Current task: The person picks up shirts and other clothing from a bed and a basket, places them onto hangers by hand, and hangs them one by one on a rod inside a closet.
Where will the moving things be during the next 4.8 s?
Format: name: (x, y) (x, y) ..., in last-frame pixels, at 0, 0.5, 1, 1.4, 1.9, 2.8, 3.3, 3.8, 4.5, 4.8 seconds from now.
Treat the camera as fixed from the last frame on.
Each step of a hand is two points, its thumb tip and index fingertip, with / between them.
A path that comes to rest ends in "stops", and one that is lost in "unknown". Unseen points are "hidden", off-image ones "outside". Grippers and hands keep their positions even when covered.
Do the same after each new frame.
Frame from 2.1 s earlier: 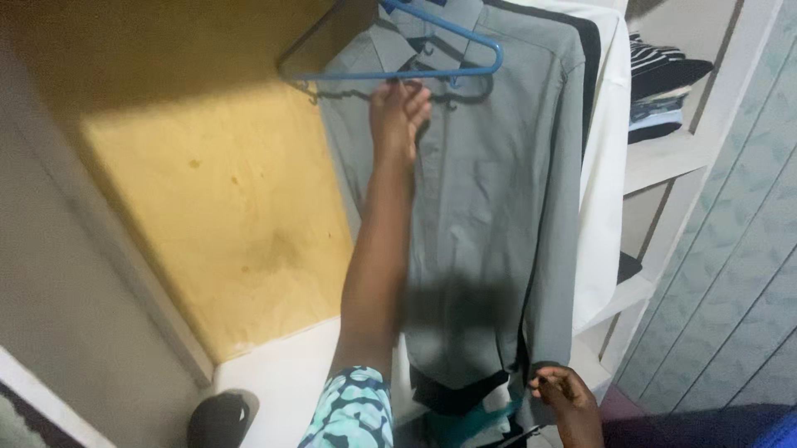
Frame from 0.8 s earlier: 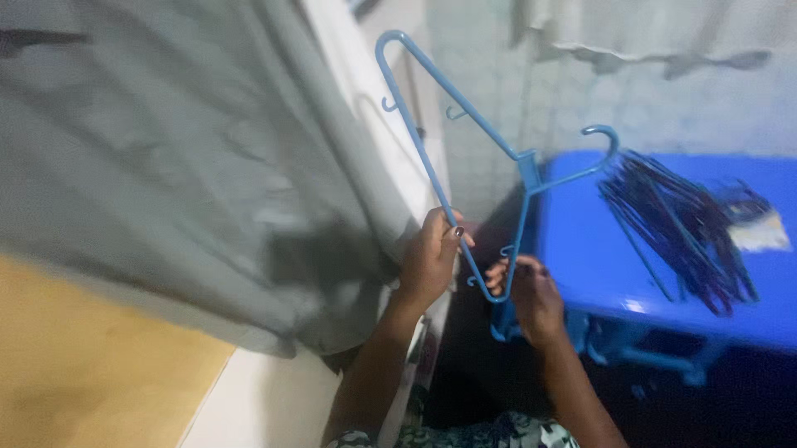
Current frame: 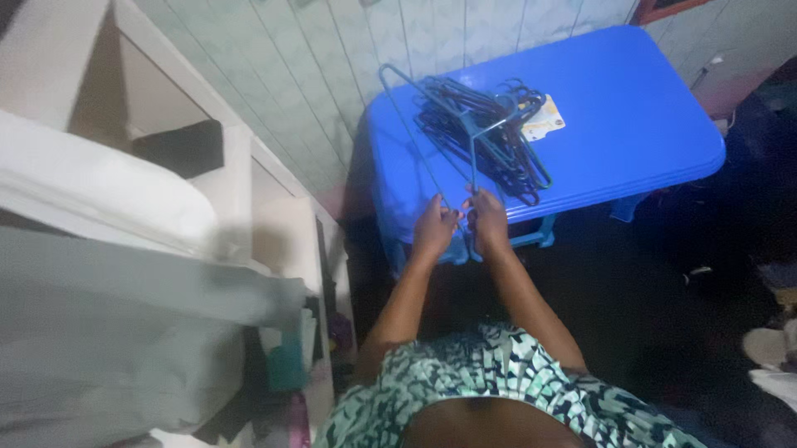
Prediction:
light blue plastic hanger: (442, 139) (477, 113) (497, 106) (495, 116) (495, 116) hidden hidden hidden hidden hidden
grey button-up shirt: (118, 330) (118, 330) (118, 330) (118, 330) (118, 330) (25, 228) (23, 225) outside (13, 226) (17, 220)
left hand: (455, 213)/(442, 195) (486, 187)/(473, 172) (473, 192)/(465, 184) (441, 196)/(435, 191) (346, 227)/(334, 217) outside outside outside outside outside
right hand: (475, 195)/(467, 190) (499, 153)/(496, 158) (503, 145)/(513, 130) (459, 155)/(467, 132) (362, 184)/(356, 172) outside outside outside outside outside

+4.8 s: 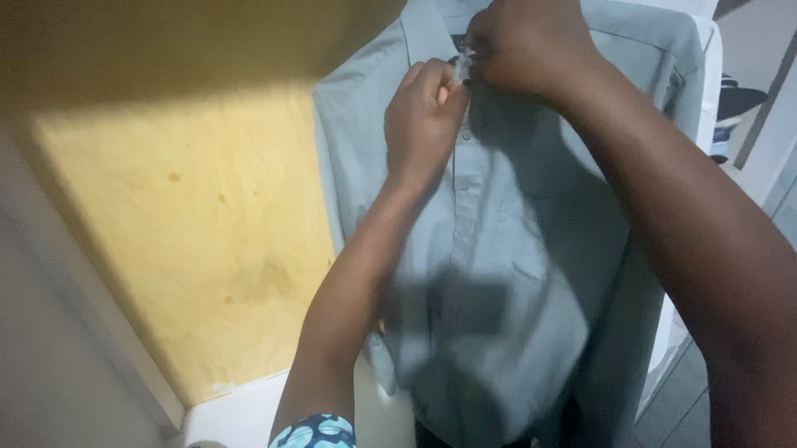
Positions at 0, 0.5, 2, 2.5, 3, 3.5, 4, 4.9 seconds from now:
left hand: (459, 85)/(451, 88) (459, 80)/(459, 80) (463, 55)/(460, 37) (449, 68)/(453, 57) (454, 43)/(447, 60) (446, 25)/(443, 48) (456, 28)/(439, 61) (415, 66)/(421, 49)

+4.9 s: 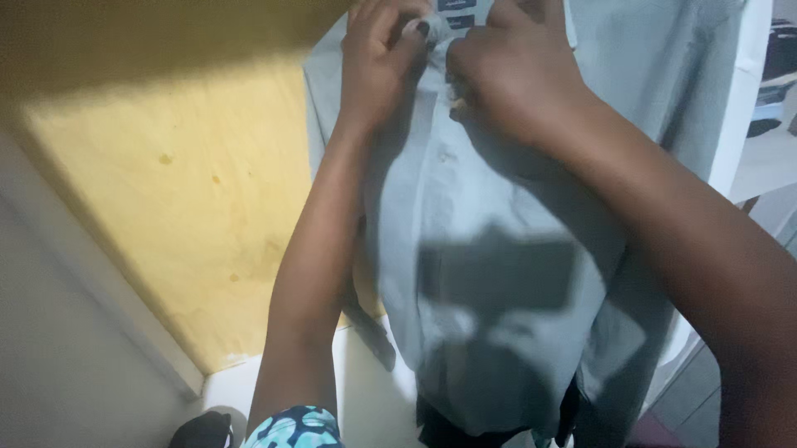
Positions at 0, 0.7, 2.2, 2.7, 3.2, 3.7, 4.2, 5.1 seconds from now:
grey button-up shirt: (492, 212) (491, 213) (489, 216) (482, 213) (479, 216) (482, 230) stops
left hand: (417, 35)/(424, 16) (455, 105)/(448, 90) (472, 86)/(461, 81) (465, 90)/(459, 91) (417, 41)/(414, 31) (439, 104)/(437, 101) (448, 180)/(446, 162) (464, 167)/(444, 148)
right hand: (461, 106)/(467, 77) (463, 101)/(463, 71) (475, 80)/(487, 75) (490, 86)/(496, 90) (491, 111)/(491, 109) (456, 178)/(460, 163) (470, 160)/(478, 161) (466, 157)/(471, 153)

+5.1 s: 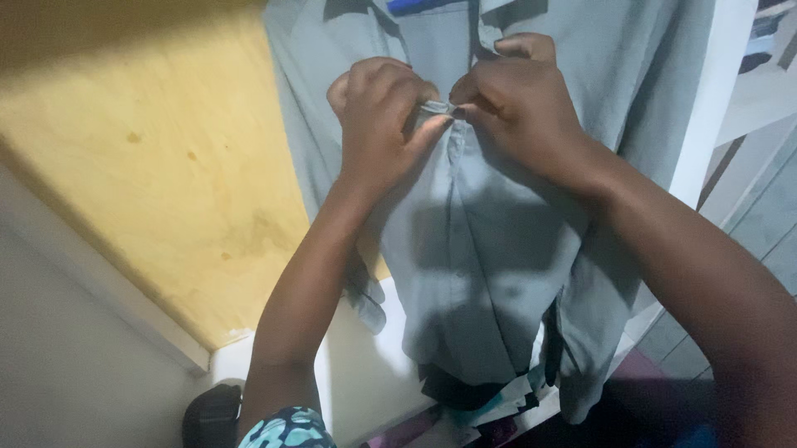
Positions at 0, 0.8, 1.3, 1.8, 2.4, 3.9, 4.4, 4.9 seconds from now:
grey button-up shirt: (473, 193) (478, 182) (483, 184) (488, 181) (479, 184) (484, 188) (473, 192) (467, 191)
left hand: (454, 123)/(431, 103) (455, 93)/(441, 90) (466, 102)/(448, 92) (468, 101)/(452, 84) (453, 93)/(442, 83) (431, 19)/(432, 11) (413, 28)/(416, 8) (414, 14)/outside
right hand: (455, 112)/(461, 107) (469, 88)/(461, 91) (461, 99)/(469, 98) (468, 81)/(477, 90) (465, 86)/(462, 85) (672, 12)/(660, 28) (657, 76)/(635, 106) (619, 146)/(604, 160)

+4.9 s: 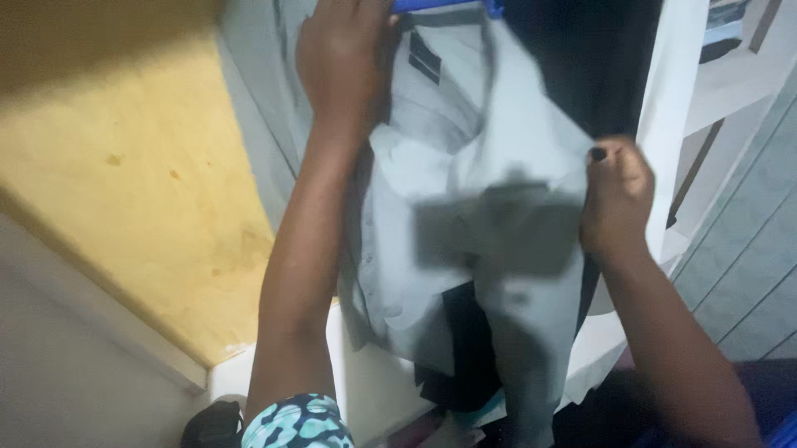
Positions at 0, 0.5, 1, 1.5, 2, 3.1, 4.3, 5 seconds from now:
grey button-up shirt: (455, 199) (436, 229) (402, 278) outside hidden hidden hidden hidden
left hand: (394, 29)/(388, 3) (308, 69)/(300, 23) (265, 162)/(272, 140) (230, 307)/(240, 274) outside outside unknown
right hand: (601, 150)/(588, 164) (571, 175)/(563, 179) (518, 236)/(516, 239) (441, 421)/(430, 360) outside outside outside outside

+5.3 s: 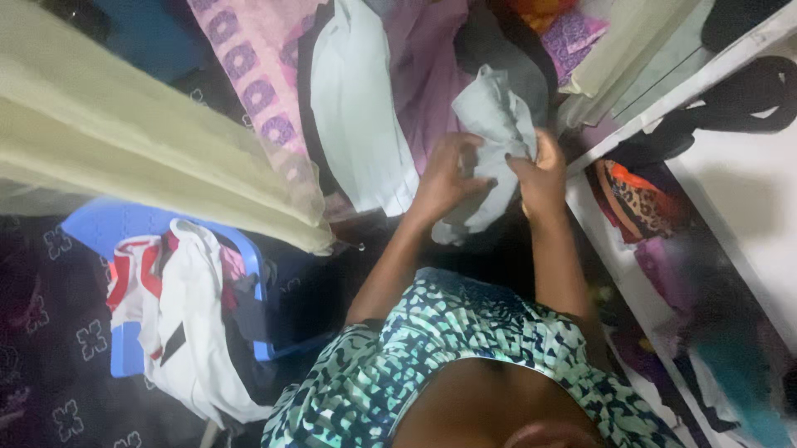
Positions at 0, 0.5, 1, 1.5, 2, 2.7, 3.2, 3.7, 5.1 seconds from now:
grey button-up shirt: (492, 149) (479, 101) (478, 136) (501, 189) (501, 189) hidden hidden hidden hidden
left hand: (492, 181)/(478, 138) (463, 77)/(450, 60) (467, 136)/(447, 130) (562, 225)/(560, 214) (668, 352)/(670, 355) outside unknown
right hand: (509, 158)/(514, 127) (538, 166)/(560, 117) (654, 211)/(678, 196) (765, 331)/(748, 312) outside outside outside unknown

